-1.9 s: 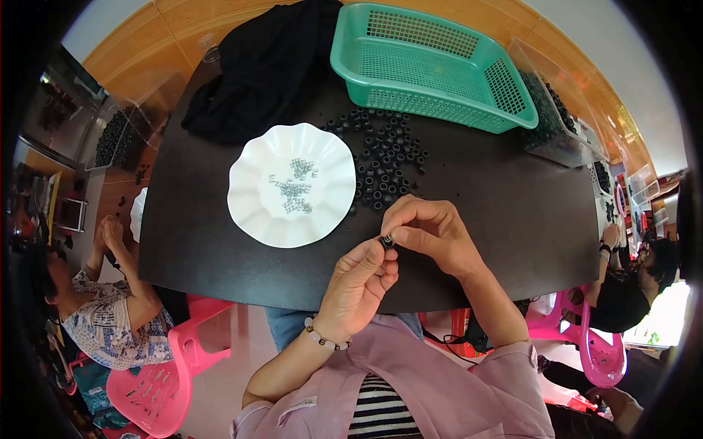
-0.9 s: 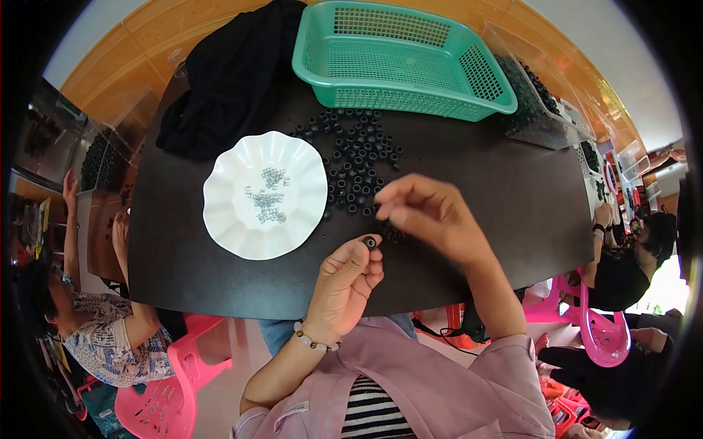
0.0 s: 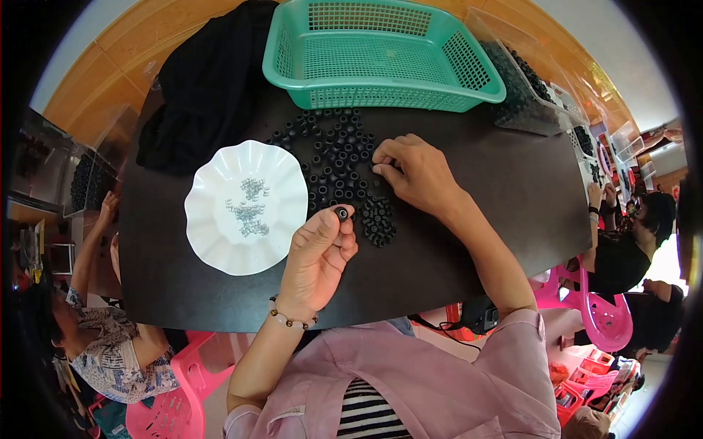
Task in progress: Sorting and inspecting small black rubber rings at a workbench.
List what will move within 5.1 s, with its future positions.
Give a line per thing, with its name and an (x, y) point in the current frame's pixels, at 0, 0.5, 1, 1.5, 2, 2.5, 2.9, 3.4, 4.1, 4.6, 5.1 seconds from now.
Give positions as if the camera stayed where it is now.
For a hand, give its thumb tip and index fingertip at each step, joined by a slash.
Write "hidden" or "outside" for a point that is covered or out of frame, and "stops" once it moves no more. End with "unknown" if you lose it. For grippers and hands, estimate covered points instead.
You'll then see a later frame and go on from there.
black hollow ring housing: (342, 213) (346, 217) (342, 221) (318, 216) (314, 219) (315, 219) (312, 217) (319, 219) (330, 222) (332, 222) (336, 220)
tiny metal spring: (342, 213) (346, 217) (342, 221) hidden hidden hidden hidden hidden (330, 222) (332, 222) hidden
small black plunger insert: hidden (373, 166) (378, 189) hidden hidden hidden hidden hidden (398, 153) (390, 167) (377, 183)
left hand: (325, 214)/(346, 208) (330, 218)/(350, 213) (327, 222)/(346, 218) (310, 212)/(330, 205) (304, 217)/(321, 218) (305, 219)/(321, 217) (303, 218)/(317, 214) (298, 223)/(312, 214) (314, 219)/(335, 222) (317, 221)/(339, 218) (321, 222)/(341, 216)
right hand: (382, 167)/(388, 163) (377, 169)/(377, 159) (388, 188)/(379, 182) (384, 165)/(378, 163) (391, 151)/(385, 152) (395, 145)/(390, 145) (398, 136)/(389, 142) (394, 147)/(382, 138) (407, 154)/(399, 147) (396, 163)/(390, 167) (383, 180)/(379, 177)

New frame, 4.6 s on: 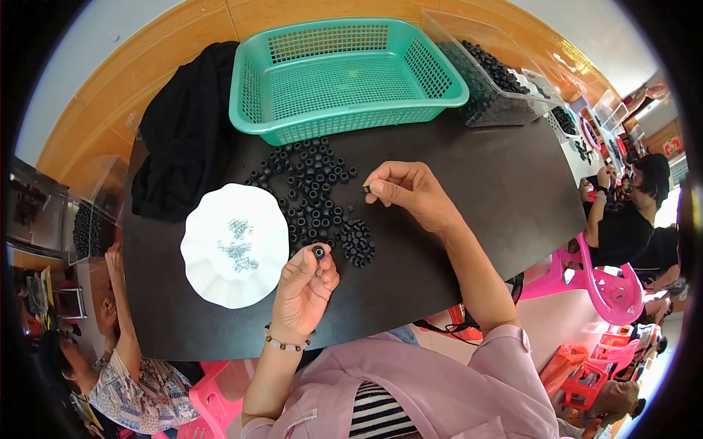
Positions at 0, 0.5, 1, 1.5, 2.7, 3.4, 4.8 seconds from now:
black hollow ring housing: (319, 251) (322, 249) (299, 247) (296, 244) (330, 250) (333, 253) (342, 262)
small black plunger insert: (367, 190) (357, 208) hidden hidden (339, 249) (338, 253) (345, 262)
left hand: (304, 253)/(325, 247) (308, 253)/(327, 245) (288, 247)/(305, 241) (287, 243)/(304, 237) (317, 255)/(331, 248) (321, 255)/(333, 250) (326, 264)/(345, 268)
right hand: (372, 186)/(368, 190) (362, 204)/(359, 201) (359, 196)/(352, 187) (358, 187)/(352, 181) (348, 254)/(347, 241) (347, 256)/(345, 243) (353, 275)/(331, 257)

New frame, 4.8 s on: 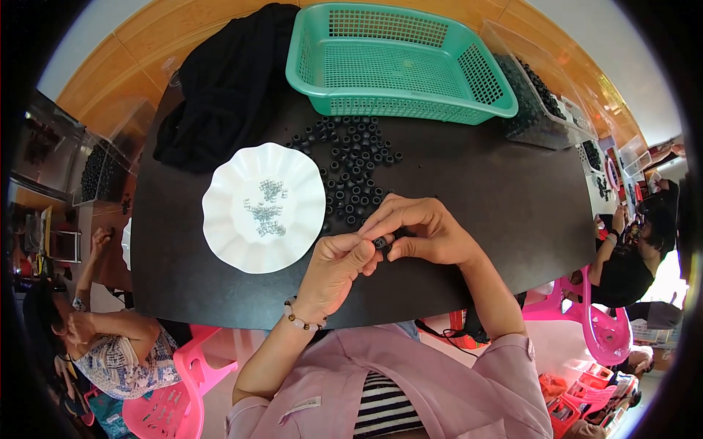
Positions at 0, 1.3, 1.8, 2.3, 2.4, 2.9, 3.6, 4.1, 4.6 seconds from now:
left hand: (362, 243)/(379, 250) (368, 244)/(378, 255) (364, 242)/(375, 248) (362, 241)/(377, 234) (363, 242)/(378, 236) (359, 235)/(375, 237) (355, 228)/(374, 226) (353, 229)/(369, 229) (356, 232)/(370, 230)
right hand: (390, 259)/(370, 236) (384, 257)/(368, 237) (381, 254)/(366, 234) (383, 258)/(361, 220) (384, 259)/(362, 222) (375, 251)/(367, 228) (566, 94)/(559, 91) (545, 100)/(539, 93) (411, 167)/(405, 147)

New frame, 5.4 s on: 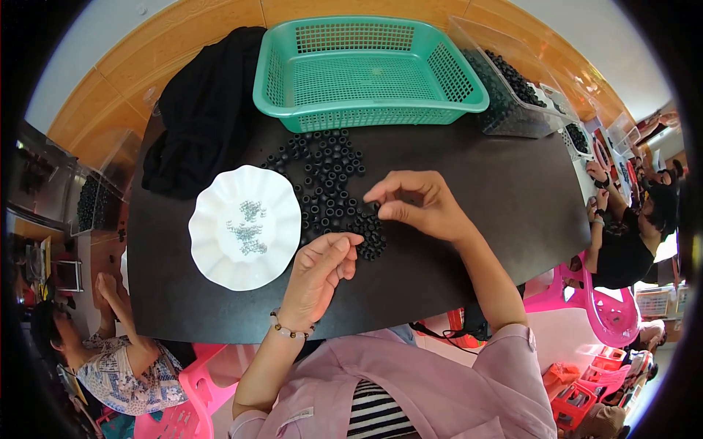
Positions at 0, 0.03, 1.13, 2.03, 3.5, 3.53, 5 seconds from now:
black hollow ring housing: (373, 206) (370, 211) (337, 245) (325, 246) (298, 279) (295, 279) (257, 257)
left hand: (341, 242)/(355, 241) (341, 242)/(355, 241) (324, 248)/(347, 240) (307, 244)/(316, 234) (289, 285)/(303, 277) (288, 285)/(301, 276) (249, 261)/(264, 255)
right hand: (380, 210)/(372, 194) (378, 219)/(370, 202) (370, 233)/(359, 216) (344, 264)/(341, 252) (275, 213)/(273, 208) (274, 212)/(273, 207) outside

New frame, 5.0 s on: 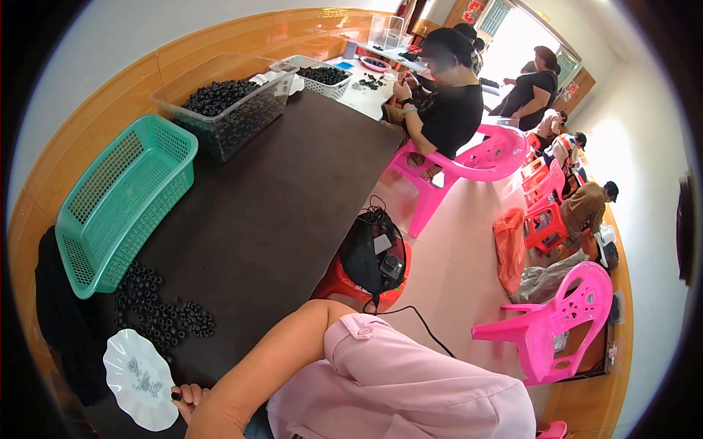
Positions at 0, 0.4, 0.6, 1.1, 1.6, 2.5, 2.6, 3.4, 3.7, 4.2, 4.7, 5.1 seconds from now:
black hollow ring housing: (176, 395) (177, 396) (177, 395) (177, 399) (177, 386) (183, 388) (184, 389) (216, 371) (219, 371) (220, 374) (227, 366) (226, 363)
tiny metal spring: hidden hidden hidden hidden hidden (197, 317) (199, 319) (211, 371) (216, 373) (220, 369) (224, 366) (227, 363)
left hand: (175, 402)/(178, 390) (173, 400)/(176, 388) (173, 399)/(176, 387) (172, 400)/(175, 388) (172, 390)/(176, 380) (181, 395)/(186, 385) (181, 395)/(186, 385) (211, 379)/(218, 364) (215, 379)/(220, 363) (221, 380)/(225, 364) (220, 370)/(230, 360) (219, 369)/(226, 356)

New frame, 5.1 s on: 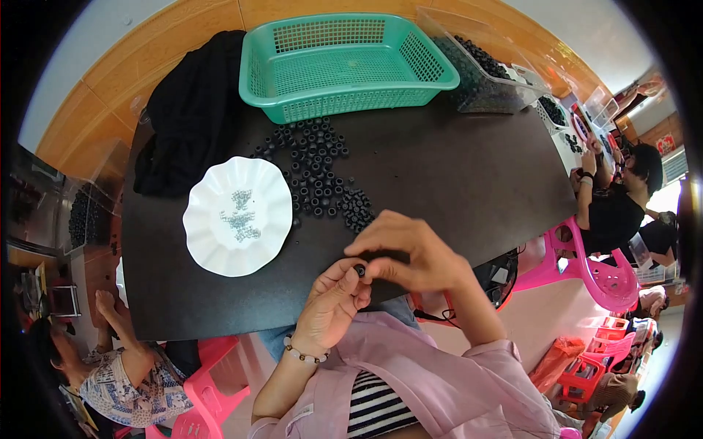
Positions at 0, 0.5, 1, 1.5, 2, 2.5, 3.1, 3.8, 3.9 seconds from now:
black hollow ring housing: (359, 270) (332, 269) (327, 269) (332, 272) (333, 270) (336, 269) (353, 273) stops
tiny metal spring: (360, 270) (332, 269) (327, 269) (332, 272) (334, 270) (337, 269) hidden hidden hidden
small black plunger insert: hidden hidden hidden (355, 177) (379, 197) (384, 214) (367, 272) (361, 274) (361, 274)
left hand: (348, 270)/(363, 264) (321, 272)/(337, 263) (316, 275)/(331, 266) (320, 276)/(336, 265) (323, 273)/(339, 263) (327, 273)/(341, 263) (342, 276)/(359, 264) stops
right hand: (369, 262)/(359, 244) (348, 151)/(339, 148) (345, 154)/(333, 149) (361, 179)/(353, 174) (386, 191)/(374, 193) (393, 212)/(384, 207) (374, 271)/(371, 265) (364, 277)/(365, 267) (364, 276)/(364, 267)

